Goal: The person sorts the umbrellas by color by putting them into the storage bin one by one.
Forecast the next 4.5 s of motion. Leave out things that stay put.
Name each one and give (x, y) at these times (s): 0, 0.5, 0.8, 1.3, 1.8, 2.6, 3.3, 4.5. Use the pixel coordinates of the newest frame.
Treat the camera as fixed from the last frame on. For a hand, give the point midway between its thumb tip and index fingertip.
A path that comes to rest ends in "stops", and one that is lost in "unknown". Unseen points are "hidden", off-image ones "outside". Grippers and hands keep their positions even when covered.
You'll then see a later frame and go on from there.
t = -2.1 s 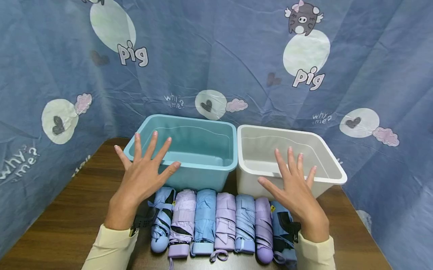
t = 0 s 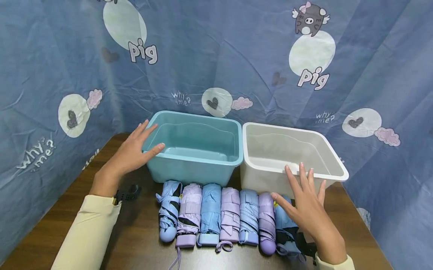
blue folded umbrella with black lining: (285, 224) (285, 224) (285, 224) (285, 224) (287, 225) (295, 220) (287, 200) (194, 128)
right hand: (272, 180) (273, 195) (274, 199) (273, 205) (271, 205) (283, 201) (278, 180) (190, 112)

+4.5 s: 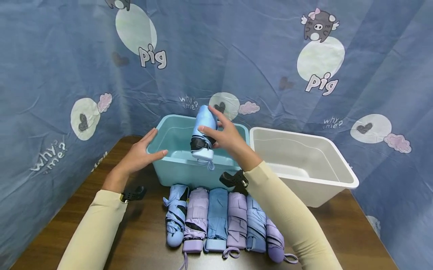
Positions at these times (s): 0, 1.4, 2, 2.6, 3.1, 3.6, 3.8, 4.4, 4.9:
blue folded umbrella with black lining: (204, 133) (176, 146) (177, 152) stops
right hand: (198, 116) (169, 138) (165, 142) (172, 134) (193, 132) (217, 140) (229, 145) (257, 172) (268, 190)

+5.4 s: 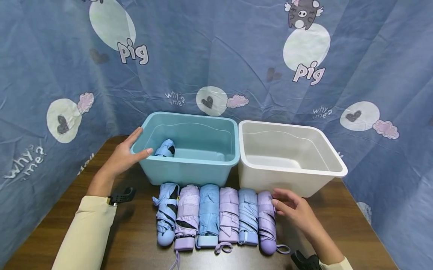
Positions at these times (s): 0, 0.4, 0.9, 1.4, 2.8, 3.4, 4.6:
purple folded umbrella with rounded handle: (267, 222) (267, 222) (267, 222) (265, 221) (275, 223) (282, 226) (278, 158)
right hand: (265, 195) (271, 197) (265, 202) (254, 201) (265, 203) (273, 202) (272, 138)

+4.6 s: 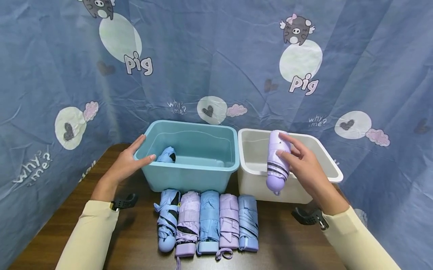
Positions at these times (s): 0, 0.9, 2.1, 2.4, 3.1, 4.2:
purple folded umbrella with rounded handle: (278, 160) (261, 145) (257, 156) (258, 158) (251, 164) (251, 164)
right hand: (271, 143) (256, 133) (246, 153) (246, 156) (244, 156) (251, 148)

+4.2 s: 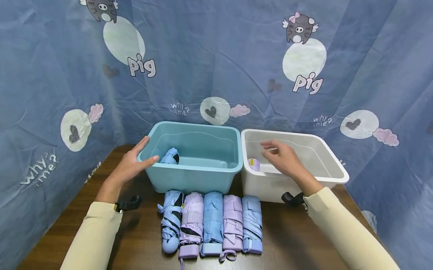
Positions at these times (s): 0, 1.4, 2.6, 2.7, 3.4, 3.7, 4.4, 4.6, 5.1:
pale blue folded umbrella with flat handle: (252, 224) (252, 224) (252, 224) (252, 224) (252, 222) (252, 222) (253, 223) (255, 223) (260, 220)
right hand: (254, 148) (253, 199) (245, 208) (245, 208) (241, 210) (242, 209) (244, 210) (246, 210) (251, 206)

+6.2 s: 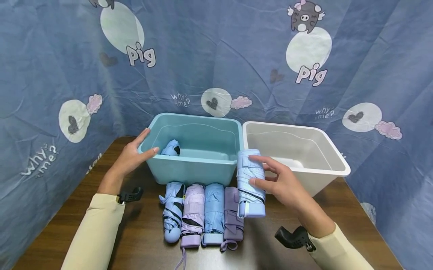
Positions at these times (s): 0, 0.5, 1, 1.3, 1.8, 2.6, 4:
pale blue folded umbrella with flat handle: (251, 184) (232, 158) (211, 141) (201, 133) (192, 138) (194, 145) (190, 152)
right hand: (243, 168) (225, 144) (205, 129) (198, 122) (189, 127) (187, 141) (195, 130)

